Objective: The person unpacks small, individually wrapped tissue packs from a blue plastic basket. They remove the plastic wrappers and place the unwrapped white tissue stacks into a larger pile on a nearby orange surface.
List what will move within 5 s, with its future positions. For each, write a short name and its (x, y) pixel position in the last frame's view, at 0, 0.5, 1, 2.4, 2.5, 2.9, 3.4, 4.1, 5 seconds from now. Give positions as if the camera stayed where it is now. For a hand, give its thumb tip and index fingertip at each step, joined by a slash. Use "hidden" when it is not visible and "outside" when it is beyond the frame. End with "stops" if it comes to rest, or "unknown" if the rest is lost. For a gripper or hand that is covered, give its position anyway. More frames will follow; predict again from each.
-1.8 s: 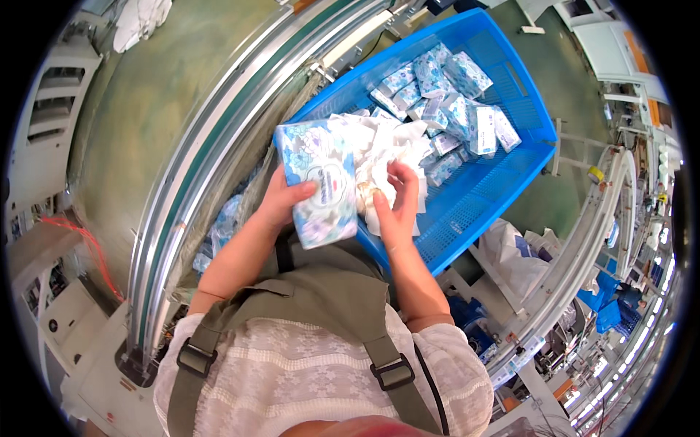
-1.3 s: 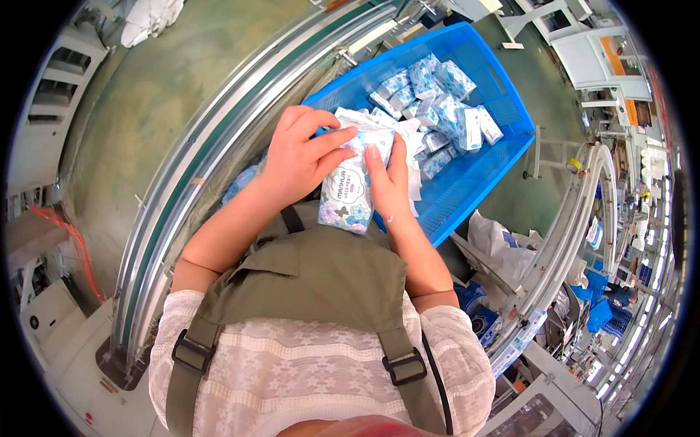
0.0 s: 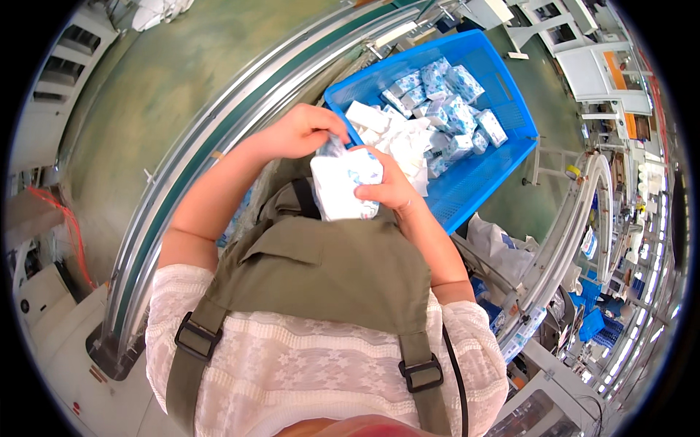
white tissue stack: (346, 184) (358, 136) (350, 154) (394, 119) (397, 121) (401, 112) (378, 134) (370, 70) (400, 122)
blue floral plastic wrapper: (342, 162) (334, 141) (251, 150) hidden hidden hidden hidden hidden hidden
left hand: (322, 138)/(345, 138) (317, 136)/(332, 121) (223, 145)/(226, 138) (251, 101)/(360, 107) (252, 104)/(363, 107) (305, 111)/(356, 101) (334, 133)/(362, 113) (353, 105)/(345, 73) (375, 129)/(380, 118)
right hand: (359, 183)/(349, 152) (342, 155)/(379, 119) (389, 152)/(403, 127) (444, 117)/(418, 103) (442, 116)/(418, 99) (461, 122)/(447, 103) (358, 169)/(452, 120) (414, 132)/(401, 118) (414, 132)/(413, 114)

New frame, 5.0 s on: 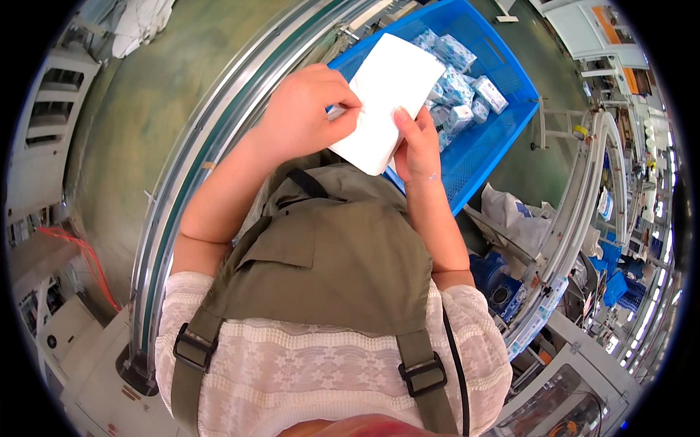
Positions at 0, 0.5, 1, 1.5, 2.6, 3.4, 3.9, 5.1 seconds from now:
white tissue stack: (383, 102) (387, 108) (401, 92) (350, 101) (311, 17) hidden hidden hidden
white tissue sheet: hidden (305, 56) (360, 160) (312, 124) (263, 116) (383, 69) hidden hidden
white tissue stack: hidden hidden hidden hidden hidden (385, 94) (409, 132) (384, 167)
blue floral plastic wrapper: hidden hidden hidden hidden hidden (385, 94) (409, 132) (384, 167)
left hand: (352, 113)/(356, 101) (244, 69)/(273, 37) (346, 113)/(366, 101) (332, 90)/(308, 77) (246, 58)/(252, 65) (393, 104)/(366, 69) (403, 105)/(412, 89) (368, 156)/(370, 149)
right hand: (397, 110)/(395, 90) (421, 101)/(390, 83) (410, 105)/(417, 83) (454, 120)/(426, 115) (425, 134)/(419, 136) (384, 113)/(405, 94) (412, 115)/(425, 92) (398, 130)/(397, 113)

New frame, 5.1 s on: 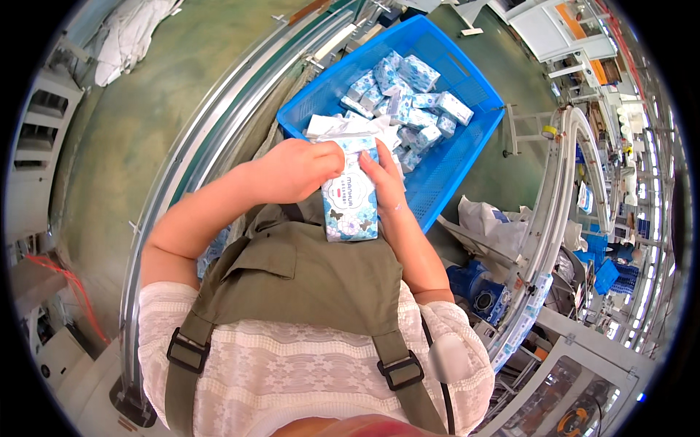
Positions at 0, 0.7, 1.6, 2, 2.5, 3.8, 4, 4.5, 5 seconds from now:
white tissue stack: (350, 188) (330, 192) (339, 158) (331, 153) (383, 123) (308, 151) (318, 152) (296, 92) (334, 123)
blue floral plastic wrapper: (350, 188) (346, 196) (318, 185) (255, 170) (231, 200) hidden hidden hidden hidden
left hand: (333, 178)/(335, 172) (296, 147)/(297, 141) (299, 142)/(294, 152) (219, 177)/(222, 179) (230, 214)/(223, 210) (274, 188)/(274, 125) (306, 173)/(303, 130) (296, 139)/(273, 97) (295, 149)/(255, 96)
right hand: (361, 153)/(360, 136) (352, 175)/(329, 151) (326, 177)/(360, 135) (373, 131)/(363, 123) (425, 119)/(422, 108) (344, 103)/(329, 89) (384, 96)/(340, 90) (330, 136)/(360, 100) (353, 130)/(353, 108)

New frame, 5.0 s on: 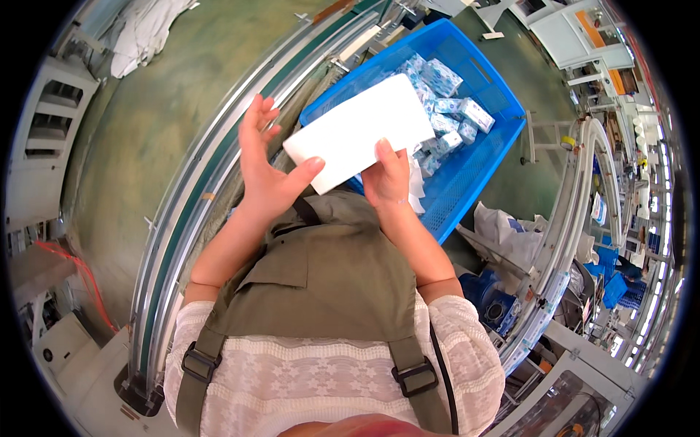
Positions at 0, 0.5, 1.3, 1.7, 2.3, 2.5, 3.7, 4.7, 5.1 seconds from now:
white tissue stack: (361, 132) (338, 164) (356, 155) (382, 167) (368, 150) (364, 154) (345, 126) (244, 109) (244, 109)
white tissue sheet: hidden hidden (348, 156) (318, 151) (300, 148) (263, 146) (303, 176) (210, 163) (309, 153)
left hand: (322, 161)/(282, 103) (306, 153)/(315, 107) (321, 146)/(322, 142) (291, 135)/(305, 125) (257, 143)/(265, 119) (210, 130)/(215, 101) (328, 127)/(323, 123) (222, 129)/(214, 142) (303, 131)/(302, 138)
right hand: (381, 141)/(380, 117) (409, 159)/(356, 127) (375, 155)/(363, 133) (402, 149)/(358, 129) (381, 151)/(349, 138) (398, 146)/(359, 130) (432, 145)/(414, 144) (403, 161)/(401, 163) (411, 121)/(431, 127)

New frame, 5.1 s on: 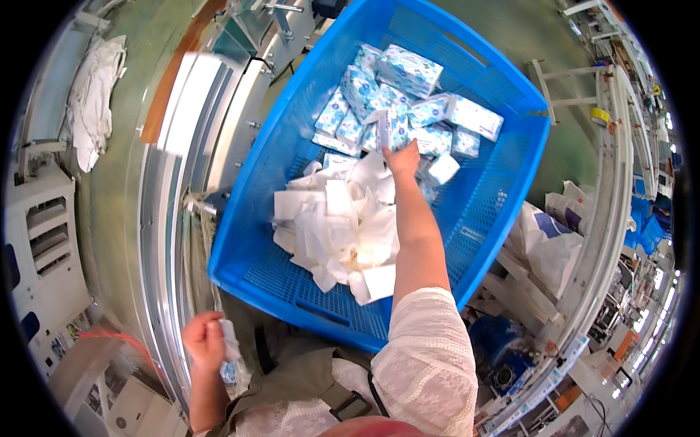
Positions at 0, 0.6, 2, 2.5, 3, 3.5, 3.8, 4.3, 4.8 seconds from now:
white tissue sheet: (229, 340) (286, 326) outside (250, 433) (255, 428) (203, 402) (227, 393) (221, 391) (191, 375)
white tissue stack: (393, 128) (330, 291) outside outside outside outside (306, 413) outside outside
blue floral plastic wrapper: (393, 128) (332, 286) outside outside outside outside (309, 403) outside outside
left hand: (211, 318)/(217, 315) (312, 300)/(306, 264) (252, 429)/(249, 432) (263, 436)/outside (277, 421)/(273, 420) (279, 418)/(273, 424) (291, 411)/(289, 409) (282, 388)/(252, 373) (256, 379)/(244, 367)
right hand: (383, 149)/(415, 144) (375, 268)/(379, 257) (286, 411)/(285, 372) (284, 426)/(292, 395) (328, 401)/(348, 363) (293, 407)/(309, 381) (370, 348)/(374, 321) (280, 403)/(334, 381) (275, 391)/(303, 367)

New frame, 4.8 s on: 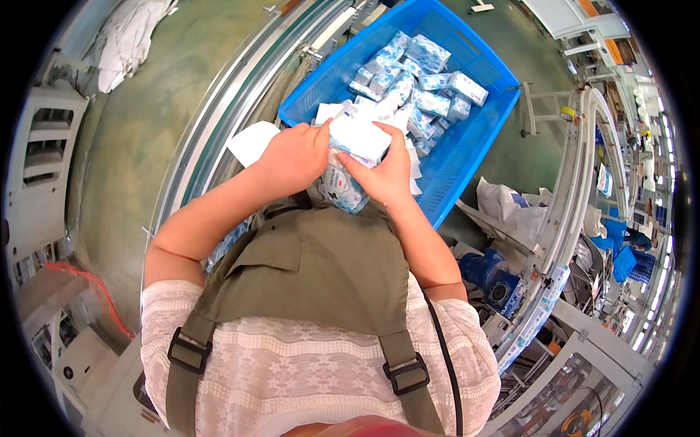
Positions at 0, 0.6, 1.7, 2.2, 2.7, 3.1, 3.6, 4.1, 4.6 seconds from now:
white tissue sheet: (252, 143) (251, 150) (262, 190) (275, 155) (277, 158) (280, 161) (231, 132) (273, 213) (243, 185)
white tissue stack: (352, 162) (344, 165) (363, 157) (362, 158) (350, 177) (337, 165) (320, 184) (328, 173) (326, 140)
blue floral plastic wrapper: (352, 162) (344, 165) (363, 157) (362, 158) (345, 180) (335, 175) (328, 183) (295, 205) (312, 188)
left hand: (321, 154)/(330, 121) (315, 148)/(315, 140) (332, 207)/(330, 194) (332, 200)/(334, 185) (305, 209)/(297, 203) (318, 160)/(299, 115) (286, 148)/(304, 136) (301, 171)/(317, 159) (303, 173)/(298, 166)
right hand: (342, 158)/(378, 126) (345, 161)/(356, 131) (377, 124)/(385, 125) (370, 121)/(366, 120) (371, 147)/(357, 134) (334, 155)/(355, 117) (327, 194)/(321, 160) (348, 169)/(335, 123) (312, 171)/(340, 118)

